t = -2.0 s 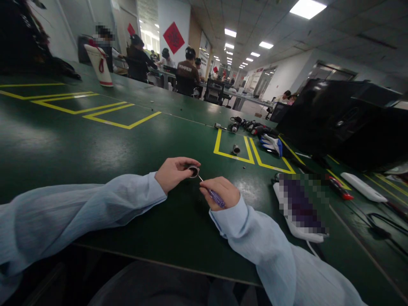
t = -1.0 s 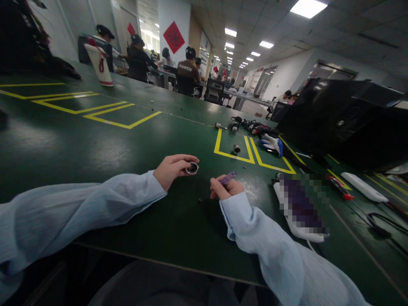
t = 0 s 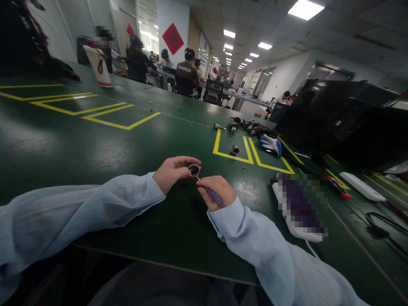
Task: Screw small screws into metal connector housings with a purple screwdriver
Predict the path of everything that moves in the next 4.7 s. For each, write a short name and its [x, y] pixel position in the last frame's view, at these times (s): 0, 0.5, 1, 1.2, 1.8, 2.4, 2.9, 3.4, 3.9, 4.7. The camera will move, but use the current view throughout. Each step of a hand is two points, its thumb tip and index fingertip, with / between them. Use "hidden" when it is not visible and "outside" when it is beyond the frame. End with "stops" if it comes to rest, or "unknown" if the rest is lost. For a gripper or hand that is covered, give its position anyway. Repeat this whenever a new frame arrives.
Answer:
purple screwdriver: [211, 193] [205, 196] [206, 196] [205, 197] [206, 195] [206, 195] [207, 196] [206, 195] [185, 159] [175, 180]
round metal connector housing: [194, 170] [192, 170] [192, 170] [192, 170] [193, 171] [193, 171] [193, 171] [193, 171] [145, 122] [152, 133]
left hand: [195, 173]/[200, 163] [196, 171]/[199, 165] [193, 171]/[200, 164] [194, 172]/[201, 164] [195, 172]/[201, 164] [193, 173]/[202, 164] [194, 173]/[202, 165] [194, 173]/[202, 165] [148, 123]/[149, 118] [155, 135]/[155, 129]
right hand: [200, 189]/[196, 187] [196, 192]/[191, 190] [197, 192]/[191, 190] [196, 192]/[191, 189] [197, 191]/[193, 188] [197, 191]/[192, 188] [197, 192]/[193, 188] [198, 192]/[193, 189] [177, 158]/[174, 154] [170, 182]/[168, 181]

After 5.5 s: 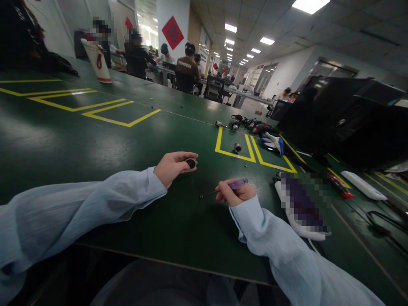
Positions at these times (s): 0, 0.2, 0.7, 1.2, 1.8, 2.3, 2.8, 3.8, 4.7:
purple screwdriver: [228, 187] [227, 188] [229, 189] [220, 193] [219, 197] [218, 197] [216, 199] hidden [218, 162]
round metal connector housing: [191, 163] [192, 164] [193, 164] [199, 169] [198, 170] [199, 171] [199, 173] hidden [136, 127]
round metal connector housing: [237, 148] [237, 148] [237, 148] [237, 148] [237, 148] [237, 148] [237, 148] [238, 148] [210, 164]
left hand: [193, 167]/[198, 157] [194, 168]/[199, 158] [196, 168]/[199, 157] [202, 172]/[205, 160] [201, 169]/[205, 163] [201, 170]/[206, 164] [202, 171]/[207, 166] [141, 124]/[141, 125] [191, 164]/[196, 155]
right hand: [218, 183]/[215, 192] [216, 184]/[213, 193] [218, 186]/[214, 191] [211, 190]/[205, 185] [209, 192]/[204, 187] [208, 193]/[203, 187] [208, 192]/[202, 188] [241, 143]/[240, 144] [211, 165]/[213, 159]

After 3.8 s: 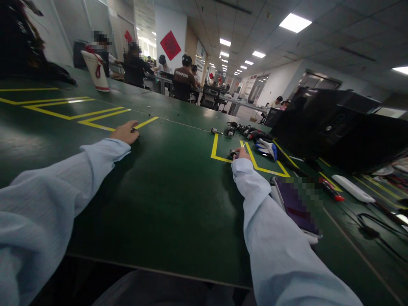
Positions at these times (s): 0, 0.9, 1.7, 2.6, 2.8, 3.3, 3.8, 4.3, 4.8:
purple screwdriver: hidden [214, 168] [203, 183] hidden hidden [208, 193] [216, 190] [210, 195] [213, 194]
round metal connector housing: [233, 155] [206, 171] [196, 180] [190, 167] [190, 165] [190, 166] [195, 172] stops
left hand: [140, 134]/[140, 134] [188, 172]/[193, 163] [190, 189]/[190, 185] [189, 169]/[179, 161] [186, 168]/[179, 161] [188, 168]/[182, 161] [194, 177]/[190, 166] [195, 173]/[195, 166] [195, 175]/[197, 167]
right hand: [236, 151]/[234, 152] [207, 171]/[209, 166] [197, 186]/[194, 186] [243, 169]/[242, 167] [231, 173]/[231, 173] [202, 196]/[199, 192] [207, 187]/[201, 185] [203, 190]/[196, 186] [205, 188]/[198, 184]

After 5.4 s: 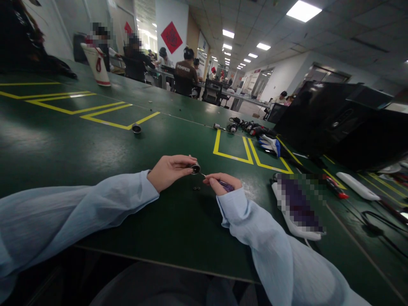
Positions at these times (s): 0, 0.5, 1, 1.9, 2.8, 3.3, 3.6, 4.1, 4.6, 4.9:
purple screwdriver: [221, 183] [228, 186] [224, 184] [216, 189] [207, 195] [219, 187] [217, 188] [223, 189] [213, 192] [209, 193]
left hand: [195, 173]/[197, 164] [192, 179]/[200, 177] [192, 167]/[194, 157] [198, 173]/[198, 160] [197, 172]/[198, 164] [190, 169]/[194, 161] [190, 168]/[195, 161] [192, 169]/[194, 161] [197, 171]/[196, 163] [196, 170]/[197, 163]
right hand: [210, 180]/[203, 179] [217, 172]/[214, 189] [214, 171]/[212, 188] [207, 183]/[202, 188] [199, 187]/[195, 192] [209, 176]/[206, 191] [208, 177]/[207, 192] [214, 179]/[207, 186] [204, 184]/[200, 189] [201, 187]/[197, 190]

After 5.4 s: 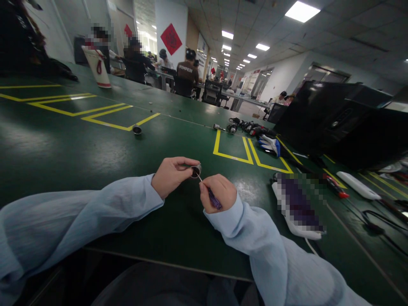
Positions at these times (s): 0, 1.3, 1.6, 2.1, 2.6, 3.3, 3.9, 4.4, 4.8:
purple screwdriver: [211, 195] [231, 178] [229, 179] [229, 180] [215, 191] [209, 194] [208, 193] [216, 186] [218, 183]
right hand: [203, 186]/[200, 192] [224, 167]/[224, 181] [222, 168]/[222, 183] [222, 171]/[217, 181] [205, 183]/[204, 189] [200, 187]/[201, 193] [200, 186]/[200, 192] [207, 180]/[204, 187] [208, 176]/[204, 182]

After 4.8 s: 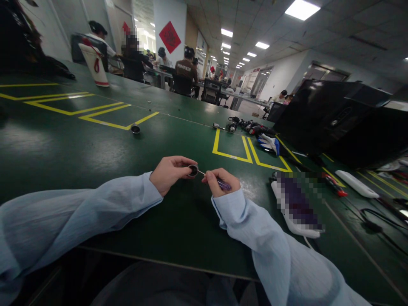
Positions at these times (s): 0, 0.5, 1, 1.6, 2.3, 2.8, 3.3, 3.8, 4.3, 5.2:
purple screwdriver: [217, 181] [216, 184] [206, 189] [207, 189] [218, 178] [218, 182] [222, 178] [213, 185] [212, 187] [208, 190]
right hand: [208, 174]/[204, 180] [207, 178]/[203, 183] [198, 183]/[197, 186] [200, 185]/[196, 185] [207, 172]/[205, 178] [206, 176]/[204, 181] [213, 170]/[209, 174] [204, 179]/[200, 181] [202, 180]/[200, 185] [202, 184]/[199, 188]

